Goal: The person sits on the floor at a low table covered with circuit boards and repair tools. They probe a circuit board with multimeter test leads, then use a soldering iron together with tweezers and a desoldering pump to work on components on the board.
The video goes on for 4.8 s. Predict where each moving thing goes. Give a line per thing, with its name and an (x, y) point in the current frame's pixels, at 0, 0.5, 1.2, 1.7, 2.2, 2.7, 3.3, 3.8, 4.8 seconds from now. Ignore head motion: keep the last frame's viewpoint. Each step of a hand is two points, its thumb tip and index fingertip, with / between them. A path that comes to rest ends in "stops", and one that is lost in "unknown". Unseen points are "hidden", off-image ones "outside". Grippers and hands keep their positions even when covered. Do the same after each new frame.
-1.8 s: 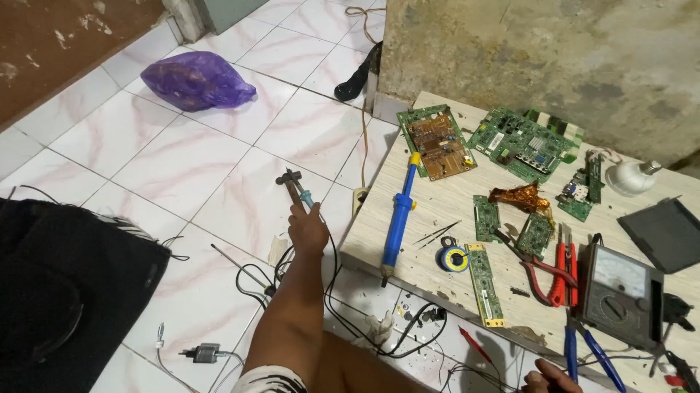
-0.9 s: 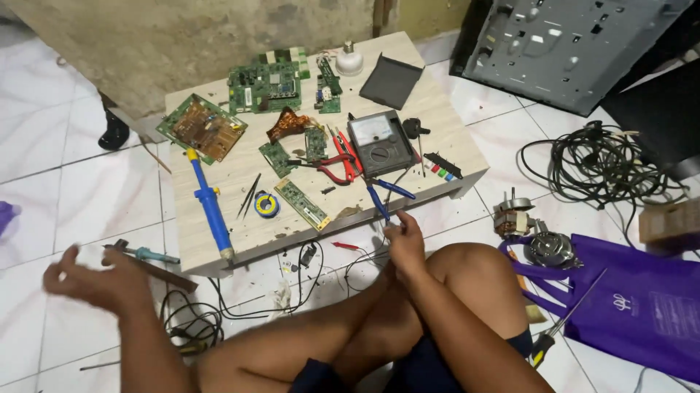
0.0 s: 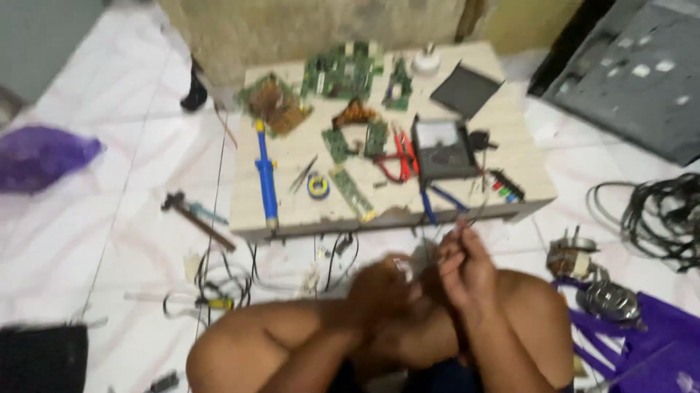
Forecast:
red multimeter probe: hidden hidden hidden hidden (369, 210) (346, 206) (361, 218) stops
black multimeter probe: hidden hidden (351, 201) (378, 222) (417, 192) (405, 189) (383, 183) (379, 185) (377, 186)
left hand: (412, 287)/(405, 276) (285, 238)/(289, 232) (366, 182)/(364, 177) (368, 211)/(353, 170) (336, 191)/(338, 180) (333, 182)/(332, 177) (340, 188)/(334, 184) stops
right hand: (468, 233)/(462, 222) (507, 243)/(501, 241) (369, 222)/(362, 223) (389, 237)/(371, 212) (399, 187)/(395, 174) (378, 187)/(373, 183) (364, 185)/(369, 185) (362, 185)/(365, 186) (360, 187)/(362, 187)

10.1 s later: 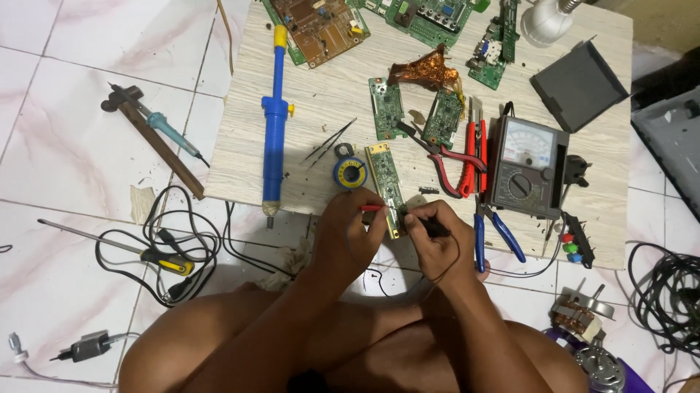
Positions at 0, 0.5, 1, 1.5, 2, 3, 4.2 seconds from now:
right hand: (407, 216)/(408, 218) (407, 216)/(409, 218) (408, 215)/(407, 218) (407, 216)/(408, 218) (407, 215)/(409, 217) (415, 224)/(422, 223) (412, 219)/(410, 216)

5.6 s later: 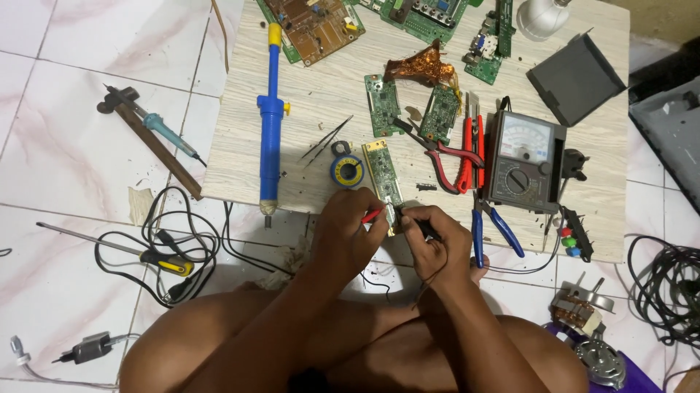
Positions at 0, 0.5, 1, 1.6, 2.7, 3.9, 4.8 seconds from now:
red multimeter probe: (371, 216) (374, 217) (375, 217) (377, 218) (482, 215) (422, 224) (420, 224)
black multimeter probe: (427, 228) (426, 229) (428, 229) (411, 242) (366, 203) stops
left hand: (381, 212)/(380, 213) (384, 211)/(386, 207) (385, 212)/(385, 209) (395, 207)/(393, 202) (394, 206)/(386, 194) (379, 205)/(375, 196) (379, 204)/(376, 200)
right hand: (407, 217)/(404, 215) (408, 218)/(405, 217) (409, 220)/(407, 216) (394, 237)/(395, 229) (464, 200)/(442, 196) (407, 215)/(410, 215) (406, 216)/(405, 213)

